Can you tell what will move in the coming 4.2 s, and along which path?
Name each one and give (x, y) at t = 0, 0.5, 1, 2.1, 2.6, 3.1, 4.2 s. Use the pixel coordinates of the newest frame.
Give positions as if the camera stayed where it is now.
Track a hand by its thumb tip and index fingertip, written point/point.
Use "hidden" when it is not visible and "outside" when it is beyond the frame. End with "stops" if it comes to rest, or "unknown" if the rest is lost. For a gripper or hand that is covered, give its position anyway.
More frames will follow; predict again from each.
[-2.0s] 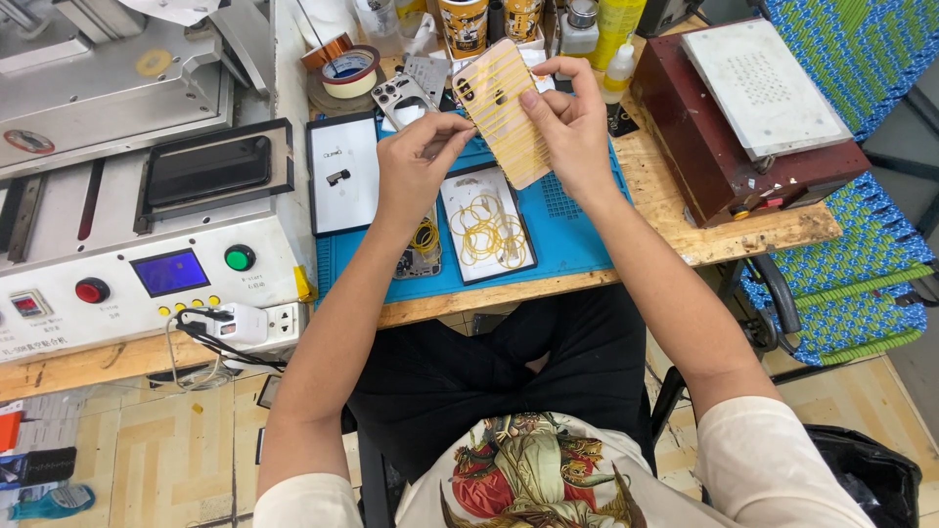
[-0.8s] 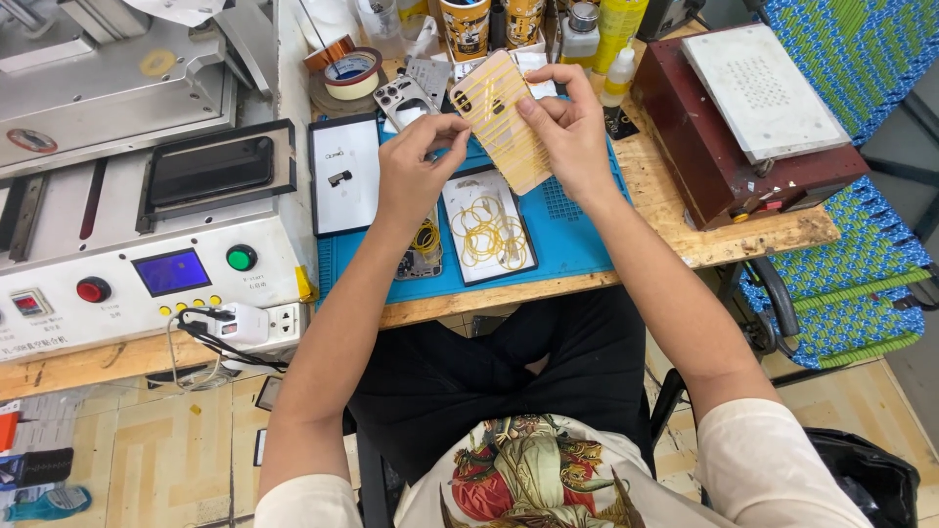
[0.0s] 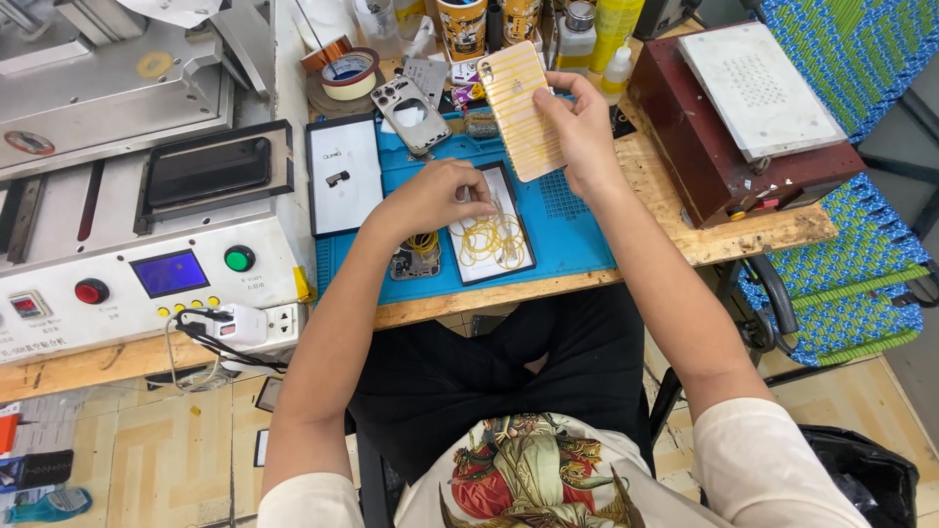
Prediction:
gold phone wrapped in rubber bands: (524, 114) (514, 111) (508, 111) (478, 200) (480, 204) (491, 157) (506, 142)
yellow rubber band: hidden (486, 215) (448, 128) (464, 158) (468, 160) hidden hidden
left hand: (492, 214)/(485, 211) (497, 206)/(495, 204) (435, 112)/(435, 106) (401, 105)/(477, 118) (398, 107)/(480, 110) (409, 120)/(451, 113) (468, 139)/(453, 174)
right hand: (537, 89)/(538, 81) (525, 100)/(533, 94) (523, 100)/(526, 91) (481, 176)/(482, 161) (484, 176)/(490, 170) (503, 135)/(503, 129) (519, 121)/(520, 124)

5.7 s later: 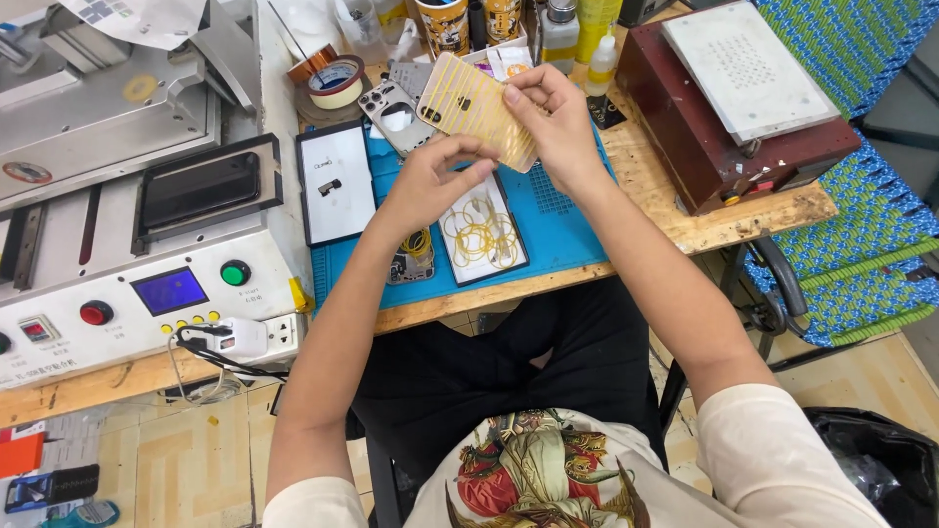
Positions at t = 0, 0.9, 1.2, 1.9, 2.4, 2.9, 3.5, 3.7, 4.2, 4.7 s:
gold phone wrapped in rubber bands: (478, 113) (484, 96) (484, 84) (482, 88) (483, 90) (482, 92) (478, 106) (479, 107) (508, 85) (525, 84)
left hand: (490, 165)/(500, 154) (456, 135)/(417, 102) (460, 140)/(467, 129) (456, 140)/(466, 125) (461, 142)/(468, 127) (460, 142)/(466, 125) (459, 144)/(461, 127) (458, 144)/(464, 127) (486, 193)/(472, 175) (487, 229)/(480, 224)
right hand: (507, 90)/(509, 94) (514, 81)/(513, 81) (522, 74)/(522, 72) (520, 78)/(512, 77) (520, 78)/(514, 79) (516, 79)/(514, 77) (503, 87)/(512, 80) (505, 86)/(511, 78) (528, 79)/(534, 70) (545, 58)/(555, 45)

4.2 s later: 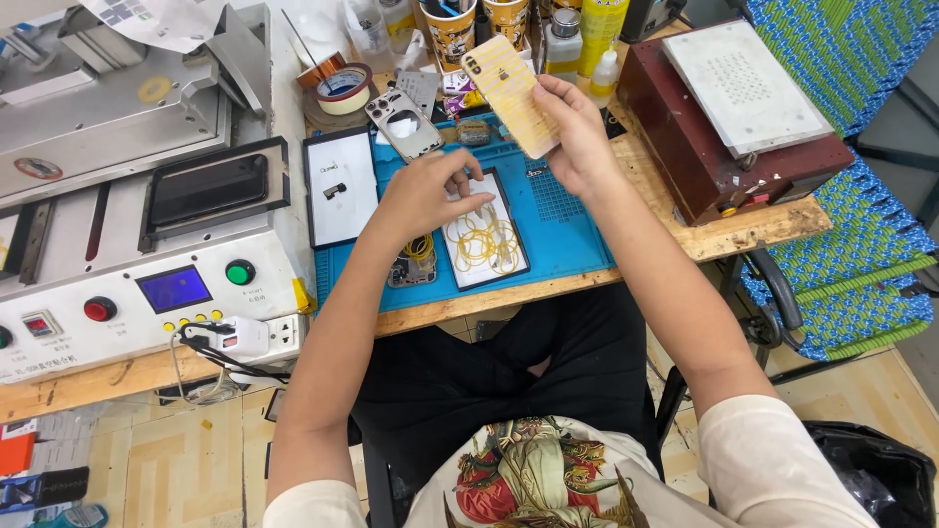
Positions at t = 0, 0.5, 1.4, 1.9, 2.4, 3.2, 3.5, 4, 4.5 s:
gold phone wrapped in rubber bands: (512, 97) (529, 96) (530, 164) (526, 178) (524, 202) (523, 200) (523, 171) (515, 132) (460, 163)
yellow rubber band: hidden hidden hidden (473, 212) (462, 166) (469, 155) (463, 153) hidden hidden
left hand: (489, 200)/(476, 182) (490, 235)/(483, 231) (479, 239)/(475, 232) (476, 199)/(480, 204) (459, 159)/(461, 156) (467, 157)/(469, 147) (466, 158)/(463, 149) (490, 190)/(496, 179) (414, 120)/(426, 132)
right hand: (532, 91)/(538, 83) (549, 72)/(559, 60) (514, 100)/(520, 107) (498, 118)/(508, 126) (479, 157)/(462, 126) (483, 142)/(480, 144) (509, 107)/(499, 115) (545, 81)/(534, 65) (474, 162)/(475, 145)

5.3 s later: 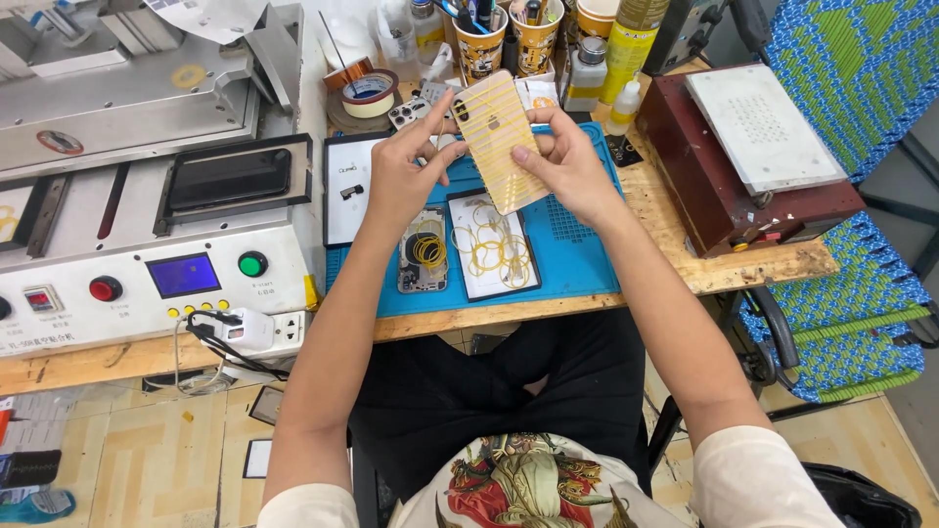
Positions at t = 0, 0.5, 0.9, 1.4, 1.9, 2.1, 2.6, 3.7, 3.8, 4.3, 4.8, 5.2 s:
gold phone wrapped in rubber bands: (502, 142) (503, 153) (517, 199) (525, 229) (530, 212) (547, 164) (561, 146) (547, 150) (540, 153) (523, 207) (516, 211) (540, 169)
left hand: (462, 148)/(450, 94) (460, 151)/(453, 100) (468, 138)/(482, 124) (454, 135)/(477, 109) (478, 154)/(503, 122) (498, 176)/(521, 154) (518, 187)/(518, 194) (483, 216)/(458, 208) (472, 240)/(453, 220) (472, 151)/(468, 156) (483, 153)/(479, 151) (512, 197)/(510, 197)
right hand: (516, 151)/(520, 128) (509, 158)/(516, 120) (510, 145)/(505, 126) (497, 172)/(486, 167) (513, 151)/(507, 150) (574, 96)/(569, 94) (604, 84)/(599, 85) (565, 108)/(569, 89) (559, 110)/(559, 95) (505, 154)/(502, 143) (498, 158)/(489, 151) (551, 111)/(546, 107)

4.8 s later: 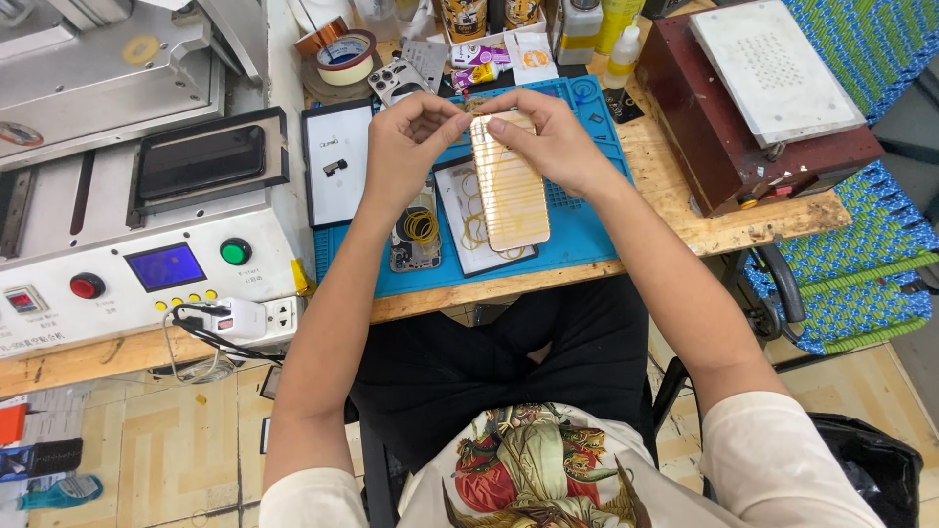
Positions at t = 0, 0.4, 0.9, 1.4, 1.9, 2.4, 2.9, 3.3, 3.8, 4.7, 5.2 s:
gold phone wrapped in rubber bands: (509, 180) (534, 132) (562, 100) (560, 100) (558, 101) (558, 102) (557, 103) (558, 102) (570, 100) (588, 414) (598, 417)
left hand: (469, 118)/(466, 117) (504, 166)/(502, 166) (512, 172)/(513, 171) (508, 168)/(508, 116) (501, 167)/(507, 126) (498, 163)/(506, 126) (499, 168)/(507, 120) (500, 163)/(511, 120) (428, 130)/(425, 98) (596, 436)/(595, 432) (608, 439)/(606, 432)
right hand: (487, 123)/(477, 115) (544, 66)/(537, 61) (606, 34)/(599, 31) (601, 37)/(592, 33) (599, 36)/(593, 31) (600, 37)/(594, 31) (597, 37)/(601, 35) (597, 37)/(599, 31) (607, 33)/(602, 34) (629, 345)/(582, 357) (604, 334)/(570, 348)

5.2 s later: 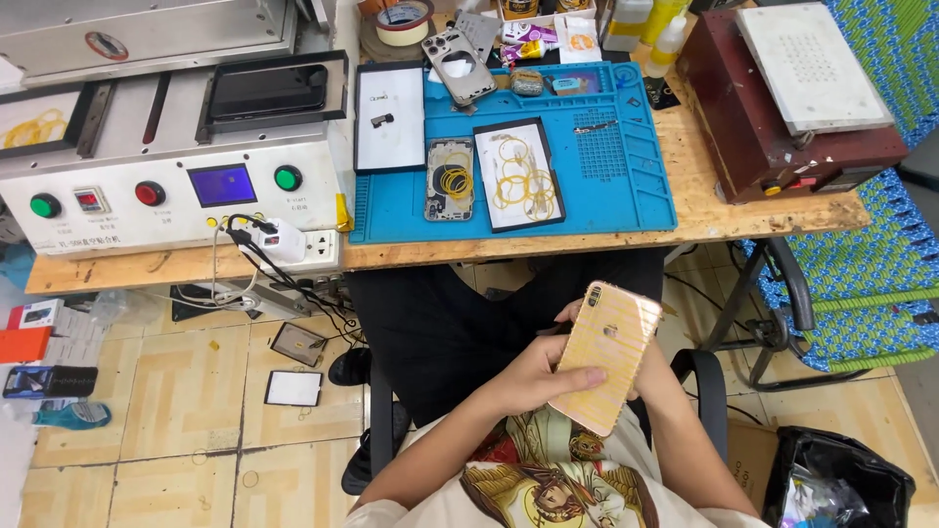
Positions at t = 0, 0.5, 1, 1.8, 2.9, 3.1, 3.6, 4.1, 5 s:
gold phone wrapped in rubber bands: (605, 356) (587, 341) (577, 340) (542, 329) (499, 28) (492, 43) (553, 22) (559, 17) (538, 26)
left hand: (612, 375)/(610, 371) (591, 359)/(586, 356) (593, 361)/(585, 360) (560, 341)/(559, 341) (498, 50)/(484, 4) (494, 56)/(479, 11) (501, 76)/(486, 81) (504, 78)/(490, 76) (494, 71)/(487, 73)
right hand: (619, 281)/(585, 295) (603, 297)/(576, 306) (575, 301)/(557, 308) (550, 329)/(539, 328) (596, 63)/(570, 82) (515, 27)/(507, 16) (556, 27)/outside (567, 22)/outside (534, 45)/(543, 22)

